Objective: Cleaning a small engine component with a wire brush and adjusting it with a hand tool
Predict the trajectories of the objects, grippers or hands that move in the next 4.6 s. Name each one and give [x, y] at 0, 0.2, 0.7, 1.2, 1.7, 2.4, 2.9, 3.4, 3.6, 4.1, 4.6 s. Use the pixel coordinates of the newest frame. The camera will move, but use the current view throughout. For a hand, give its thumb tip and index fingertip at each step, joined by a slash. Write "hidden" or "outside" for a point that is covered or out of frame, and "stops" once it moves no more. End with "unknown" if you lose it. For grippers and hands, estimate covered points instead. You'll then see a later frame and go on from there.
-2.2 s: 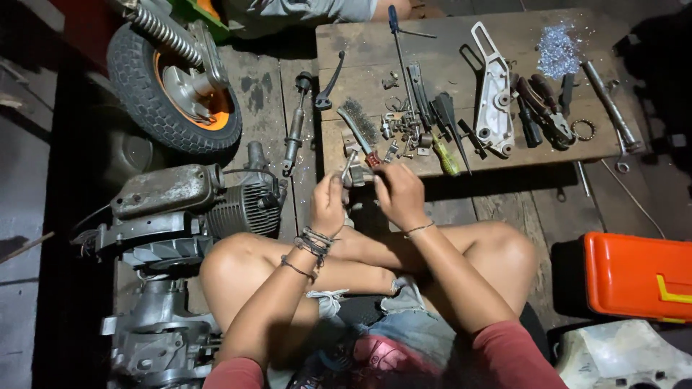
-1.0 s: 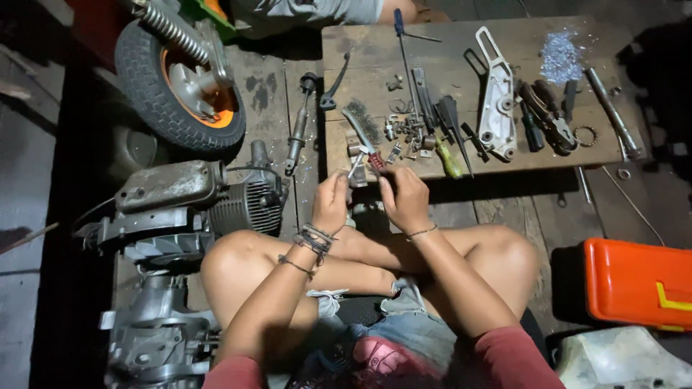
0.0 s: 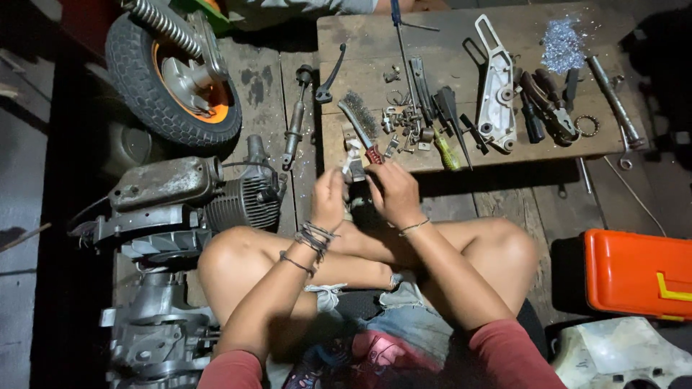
small dark hand tool: [368, 172] [368, 166] [367, 170] [370, 171] [380, 162] [369, 167] [369, 165] [367, 167] [369, 165] [364, 158] [367, 159]
right hand: [367, 177]/[366, 170] [373, 173]/[369, 166] [368, 175]/[366, 169] [370, 177]/[370, 170] [377, 170]/[380, 161] [377, 169]/[371, 170] [377, 168]/[371, 170] [374, 171]/[367, 174] [380, 168]/[373, 170] [368, 165]/[365, 164] [378, 164]/[373, 171]

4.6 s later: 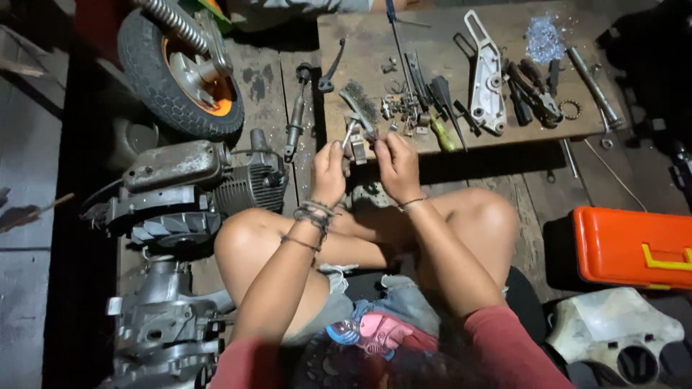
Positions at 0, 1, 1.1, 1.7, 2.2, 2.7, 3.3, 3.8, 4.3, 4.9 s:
small dark hand tool: [372, 137] [375, 136] [373, 134] [367, 141] [371, 138] [365, 145] [374, 134] [364, 142] [360, 146] [370, 140]
left hand: [332, 144]/[345, 160] [329, 144]/[343, 158] [335, 144]/[348, 163] [332, 148]/[348, 153] [331, 147]/[343, 160] [345, 149]/[355, 168] [331, 147]/[345, 161] [324, 148]/[338, 159] [343, 153]/[355, 165] [332, 148]/[348, 160]
right hand: [382, 140]/[377, 149] [376, 140]/[375, 146] [377, 137]/[376, 145] [371, 143]/[372, 147] [375, 140]/[372, 147] [367, 146]/[366, 155] [381, 137]/[376, 149] [369, 145]/[368, 159] [363, 145]/[364, 158] [377, 142]/[375, 152]

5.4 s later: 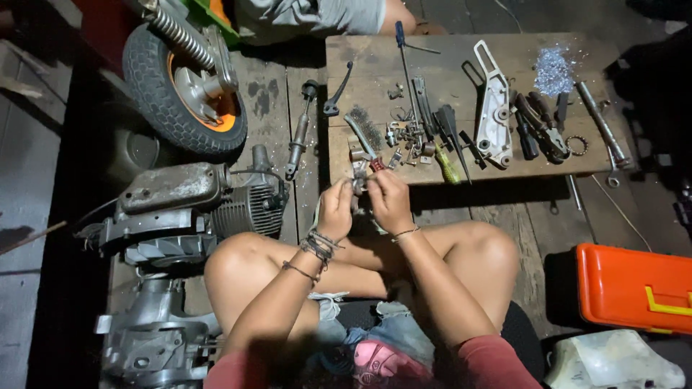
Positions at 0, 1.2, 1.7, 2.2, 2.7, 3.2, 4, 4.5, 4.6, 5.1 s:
small silver metal shaft part: [356, 177] [349, 173] [348, 177] [352, 178] [346, 173] [350, 177] [356, 178] [347, 167] [344, 166] [352, 178]
small dark hand tool: [365, 178] [370, 174] [374, 173] [374, 177] [369, 176] [380, 172] [369, 181] [371, 177] [377, 172] [367, 177]
right hand: [370, 179]/[367, 185] [371, 177]/[378, 191] [380, 176]/[381, 183] [378, 179]/[375, 190] [374, 177]/[378, 187] [383, 174]/[385, 186] [370, 183]/[374, 193] [371, 181]/[378, 191] [379, 179]/[381, 186] [367, 180]/[370, 186]

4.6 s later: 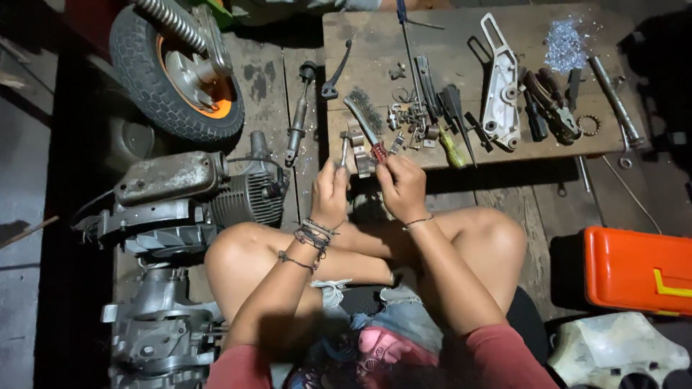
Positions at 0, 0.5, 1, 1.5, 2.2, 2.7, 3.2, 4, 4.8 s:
small silver metal shaft part: [344, 152] [352, 164] [344, 153] [357, 164] [345, 153] [356, 166] [331, 150] [344, 161] [349, 156]
small dark hand tool: [378, 158] [368, 163] [377, 157] [367, 166] [378, 159] [369, 166] stops
left hand: [337, 171]/[345, 180] [347, 174]/[357, 177] [341, 174]/[348, 176] [353, 175]/[359, 185] [339, 169]/[347, 180] [346, 178]/[358, 181] [317, 171]/[332, 169] [337, 174]/[348, 168] [339, 169]/[347, 179]
right hand: [380, 165]/[382, 172] [368, 166]/[372, 173] [380, 163]/[384, 168] [368, 170]/[371, 173] [380, 162]/[377, 159] [373, 168]/[374, 163] [377, 165]/[376, 164] [381, 162]/[378, 162] [376, 165]/[371, 163]

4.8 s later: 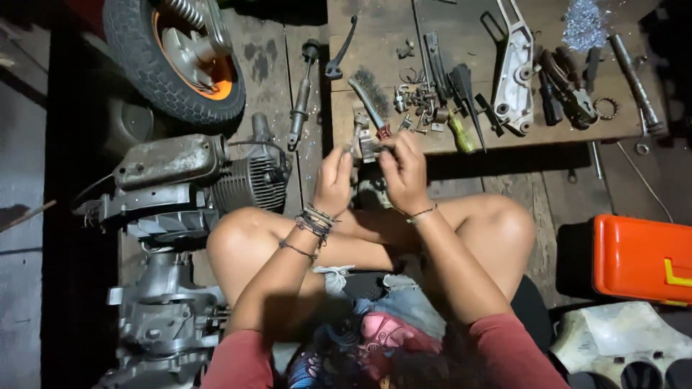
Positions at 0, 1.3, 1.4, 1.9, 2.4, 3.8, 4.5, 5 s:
small silver metal shaft part: [355, 140] [360, 147] [359, 147] [354, 142] [365, 150] [357, 143] [357, 150] [358, 152]
left hand: [344, 154]/[353, 164] [350, 157]/[360, 169] [350, 159]/[360, 168] [343, 154]/[353, 166] [360, 160]/[363, 176] [348, 154]/[356, 168] [350, 155]/[353, 170] [348, 161]/[359, 171]
right hand: [383, 150]/[378, 148] [382, 144]/[382, 148] [389, 142]/[392, 146] [391, 144]/[390, 144] [383, 145]/[382, 146] [380, 156]/[381, 155] [380, 152]/[378, 149] [383, 145]/[385, 145]

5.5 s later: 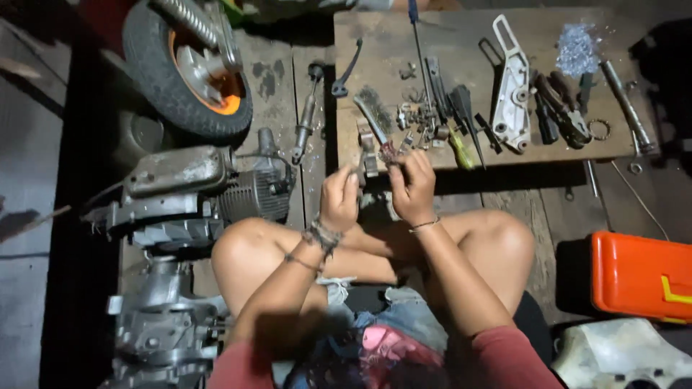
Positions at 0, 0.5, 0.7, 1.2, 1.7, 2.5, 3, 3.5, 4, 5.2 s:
small silver metal shaft part: [360, 164] [365, 167] [359, 160] [349, 155] [356, 160] [355, 164] [355, 157] [360, 165] [356, 160] [353, 151]
small dark hand tool: [390, 159] [380, 161] [387, 156] [388, 156] [373, 170] [374, 163] [384, 158] [378, 157] [384, 153] [381, 165]
left hand: [351, 175]/[360, 175] [357, 176]/[364, 189] [349, 171]/[358, 185] [339, 168]/[354, 183] [345, 171]/[354, 183] [345, 168]/[357, 179] [346, 165]/[352, 181] [348, 176]/[358, 189] [345, 169]/[359, 186] [345, 165]/[350, 178]
right hand: [394, 165]/[393, 165] [382, 164]/[381, 163] [392, 161]/[392, 160] [388, 160]/[390, 157] [371, 170]/[373, 168] [372, 168]/[376, 164] [386, 162]/[385, 159] [378, 161]/[380, 160] [386, 157]/[386, 155] [380, 168]/[379, 164]

